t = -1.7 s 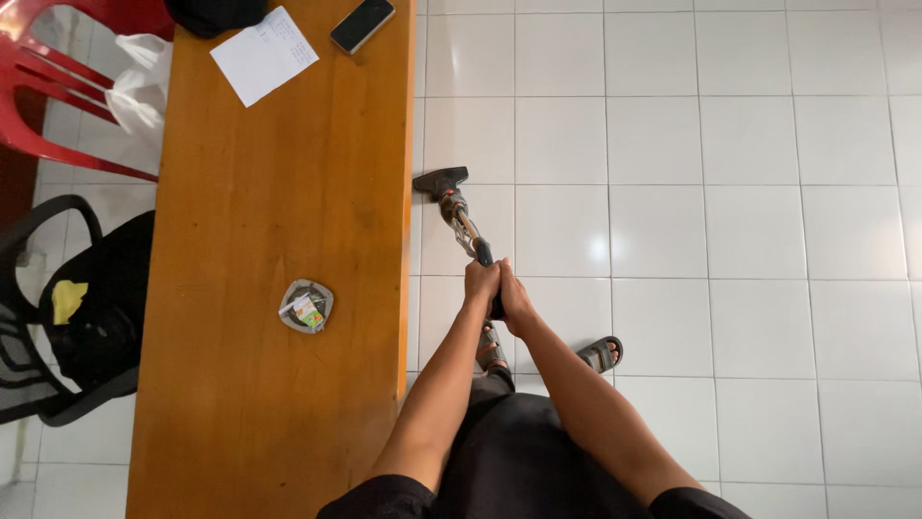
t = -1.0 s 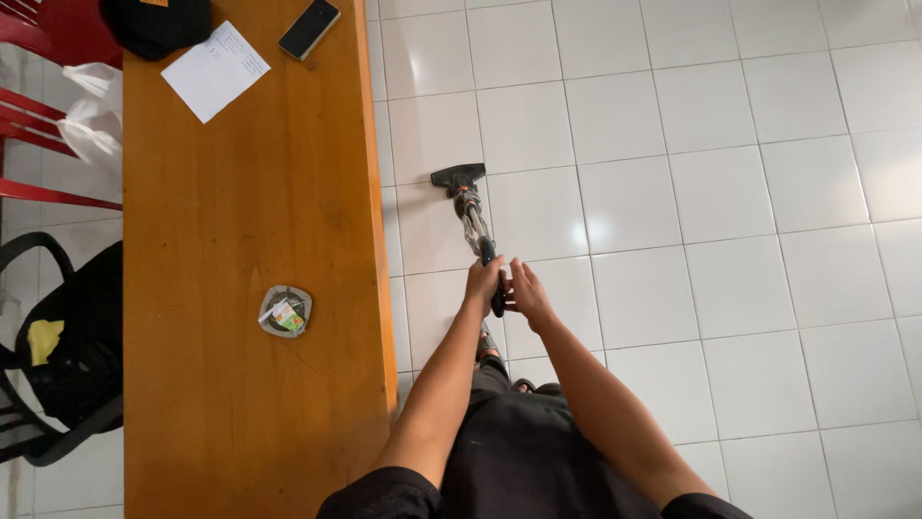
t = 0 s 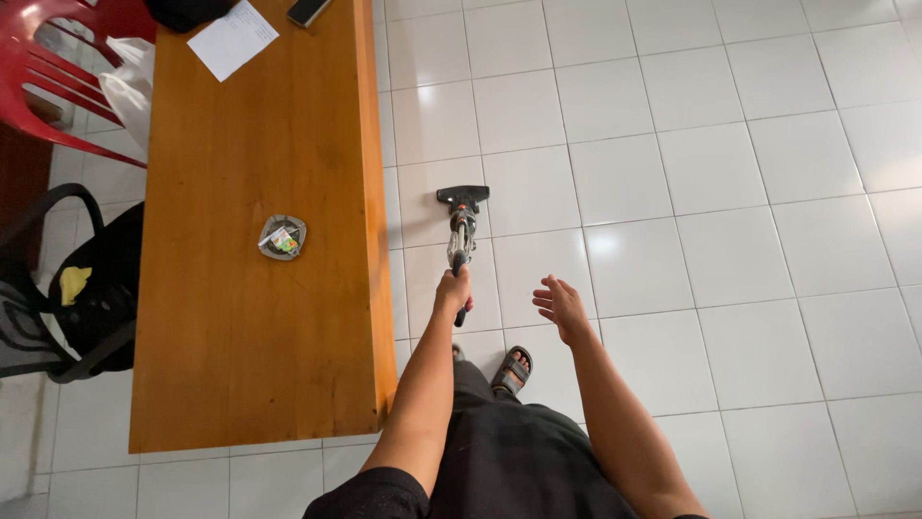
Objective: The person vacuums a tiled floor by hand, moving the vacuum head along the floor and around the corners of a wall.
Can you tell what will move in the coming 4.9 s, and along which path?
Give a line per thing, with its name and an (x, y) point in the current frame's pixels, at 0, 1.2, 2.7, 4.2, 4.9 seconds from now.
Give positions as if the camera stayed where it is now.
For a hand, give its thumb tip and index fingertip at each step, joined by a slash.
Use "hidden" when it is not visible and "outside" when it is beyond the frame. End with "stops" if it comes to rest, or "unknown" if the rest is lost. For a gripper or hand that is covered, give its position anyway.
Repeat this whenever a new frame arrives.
black and silver stick vacuum cleaner: (461, 238) (416, 415) outside (378, 432) (431, 489)
left hand: (463, 264)/(464, 279) (422, 453)/(423, 458) outside (383, 462)/(395, 472) outside
right hand: (551, 277)/(542, 282) (473, 480)/(471, 471) outside (400, 498)/(402, 485) outside

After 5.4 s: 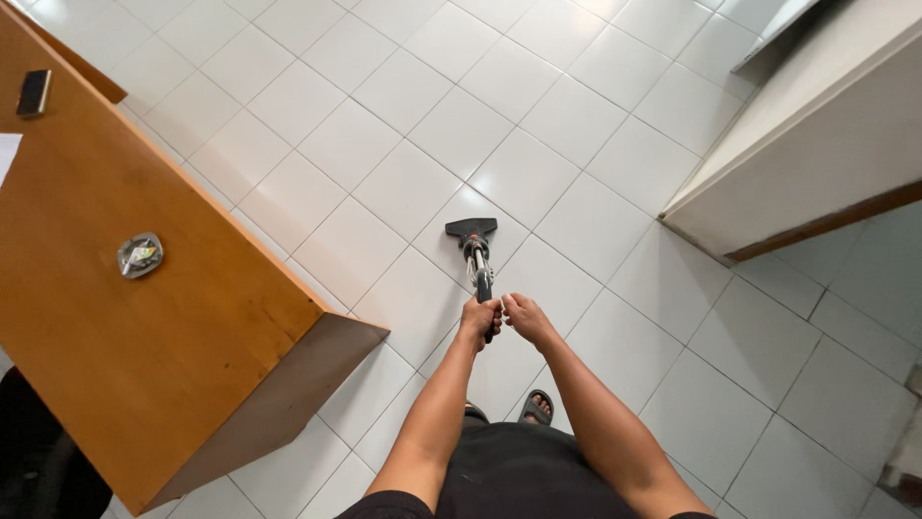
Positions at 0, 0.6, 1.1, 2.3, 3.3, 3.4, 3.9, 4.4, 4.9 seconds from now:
black and silver stick vacuum cleaner: (477, 259) (594, 281) (607, 275) (600, 177) (683, 124) (685, 121) (669, 91) (665, 69) (660, 76)
left hand: (499, 302)/(495, 302) (603, 322)/(602, 326) (622, 302)/(622, 316) (599, 198)/(591, 223) (691, 145)/(687, 174) (694, 142)/(688, 172) (670, 123)/(662, 149) (664, 108)/(649, 119) (656, 131)/(650, 133)
right hand: (506, 295)/(501, 308) (602, 312)/(591, 331) (627, 302)/(617, 291) (601, 204)/(597, 200) (704, 156)/(693, 153) (705, 152)/(694, 150) (684, 115)/(667, 121) (657, 87)/(648, 103) (646, 117)/(646, 117)

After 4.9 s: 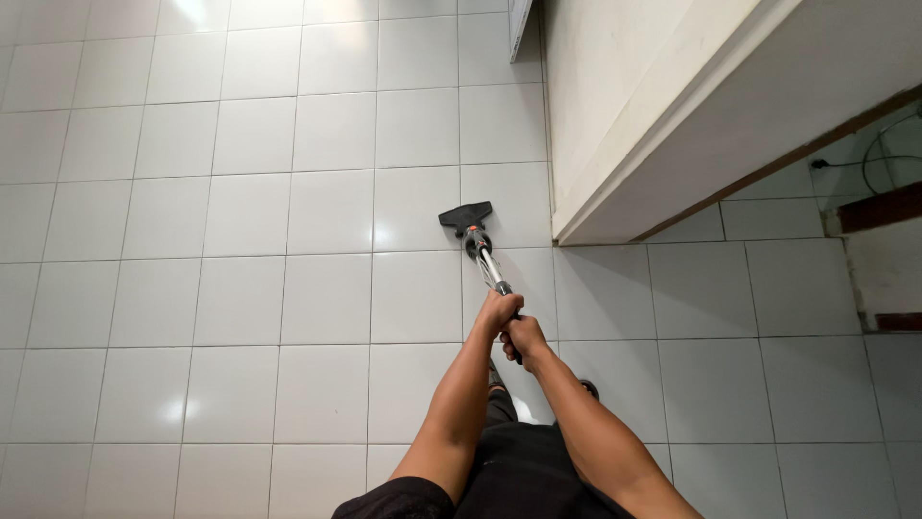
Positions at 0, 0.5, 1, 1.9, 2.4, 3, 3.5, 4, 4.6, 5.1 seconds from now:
black and silver stick vacuum cleaner: (483, 257) (538, 283) (586, 305) (533, 314) (449, 325) (370, 365) (317, 394) (287, 409) (315, 386) (359, 370)
left hand: (518, 301)/(513, 305) (557, 317)/(554, 321) (601, 343)/(597, 348) (537, 347)/(534, 353) (480, 351)/(477, 354) (410, 383)/(409, 389) (362, 406)/(365, 411) (323, 401)/(330, 404) (349, 361)/(355, 368) (401, 347)/(404, 346)
right hand: (504, 325)/(503, 329) (543, 341)/(542, 348) (596, 374)/(596, 379) (528, 381)/(525, 384) (468, 388)/(467, 393) (400, 425)/(402, 429) (351, 453)/(354, 455) (323, 444)/(329, 447) (349, 395)/(356, 406) (415, 379)/(406, 360)

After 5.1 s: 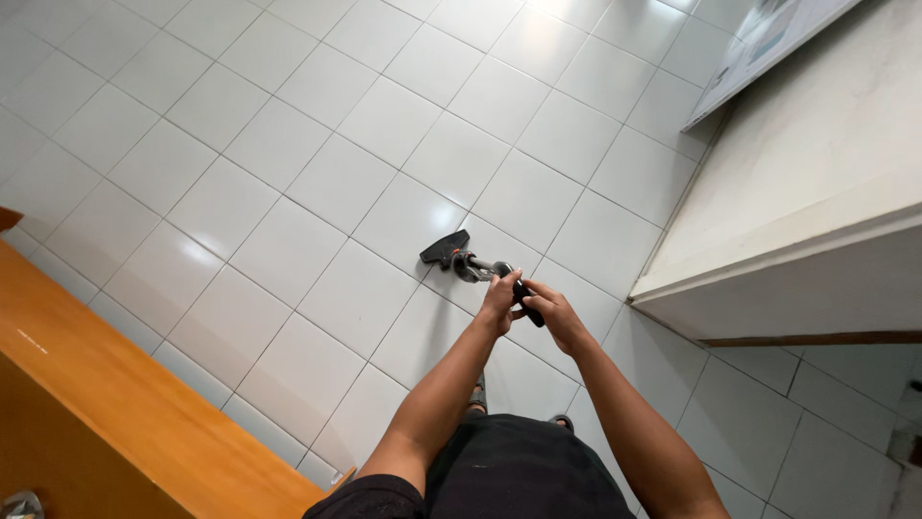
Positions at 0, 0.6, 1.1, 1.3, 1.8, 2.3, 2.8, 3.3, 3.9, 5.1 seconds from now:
black and silver stick vacuum cleaner: (474, 268) (488, 288) (494, 300) (487, 304) (458, 336) (440, 347) (435, 340) (441, 348) (460, 366) (704, 481)
left hand: (516, 273)/(513, 276) (508, 316)/(494, 323) (513, 346)/(498, 354) (508, 360)/(494, 368) (472, 382)/(483, 393) (459, 386)/(463, 365) (434, 367)/(436, 347) (450, 382)/(452, 362) (480, 409)/(480, 387) (625, 484)/(621, 459)
right hand: (528, 298)/(521, 282) (597, 338)/(589, 326) (594, 369)/(584, 360) (585, 375)/(575, 365) (488, 403)/(492, 380) (476, 383)/(487, 348) (471, 350)/(480, 317) (473, 361)/(479, 330) (489, 417)/(507, 381) outside

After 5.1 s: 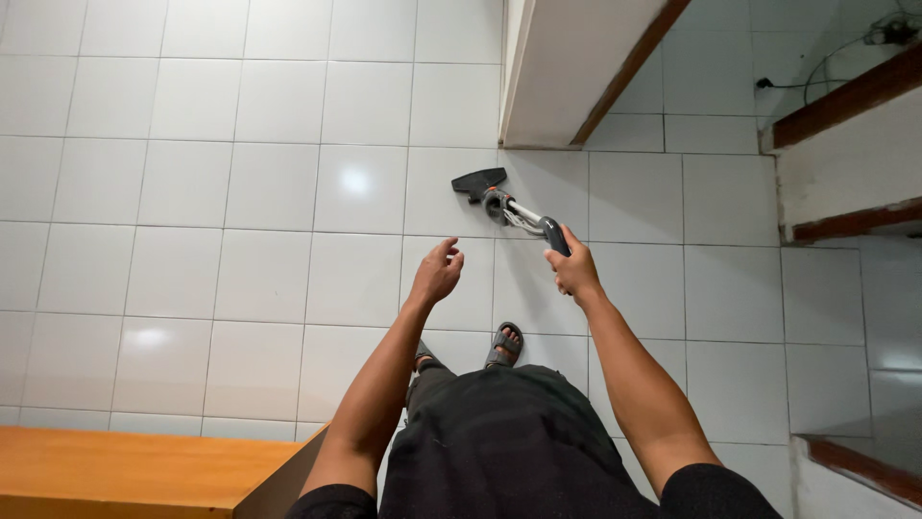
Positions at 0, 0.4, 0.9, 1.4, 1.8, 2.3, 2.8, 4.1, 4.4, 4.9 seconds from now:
black and silver stick vacuum cleaner: (511, 212) (589, 215) (591, 239) (563, 305) (550, 355) (570, 388) (591, 390) (436, 374) (392, 375) (337, 400)
left hand: (460, 254)/(456, 239) (502, 261)/(496, 246) (510, 290)/(505, 273) (490, 351)/(487, 332) (516, 405)/(516, 385) (583, 439)/(579, 448) (595, 442)/(589, 444) (439, 430)/(437, 433) (399, 429)/(398, 432) (357, 448)/(359, 450)
right hand: (547, 254)/(562, 225) (615, 261)/(630, 233) (616, 276)/(616, 264) (584, 349)/(593, 332) (565, 406)/(581, 387) (588, 448)/(570, 447) (685, 463)/(670, 443) (555, 424)/(548, 412) (506, 414)/(502, 403) (459, 413)/(457, 405)

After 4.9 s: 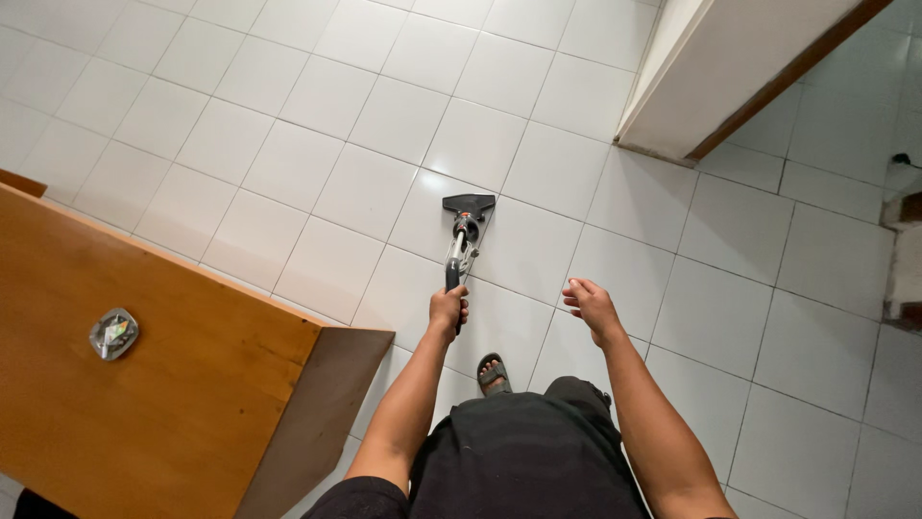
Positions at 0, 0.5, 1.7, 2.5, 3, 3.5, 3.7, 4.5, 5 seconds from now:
black and silver stick vacuum cleaner: (462, 242) (487, 265) (566, 318) (463, 247) (424, 206) (392, 194) (372, 191) (245, 163) (202, 144)
left hand: (465, 291)/(464, 295) (506, 296)/(503, 303) (578, 327)/(586, 328) (468, 277)/(483, 279) (423, 232)/(438, 234) (411, 216)/(426, 217) (399, 210)/(415, 211) (286, 168)/(304, 171) (239, 135)/(253, 133)
right hand: (574, 282)/(567, 283) (595, 303)/(586, 303) (634, 335)/(625, 312) (526, 240)/(514, 225) (471, 184)/(461, 172) (440, 179)/(426, 166) (421, 178)/(408, 163) (296, 153)/(278, 136) (245, 135)/(220, 121)

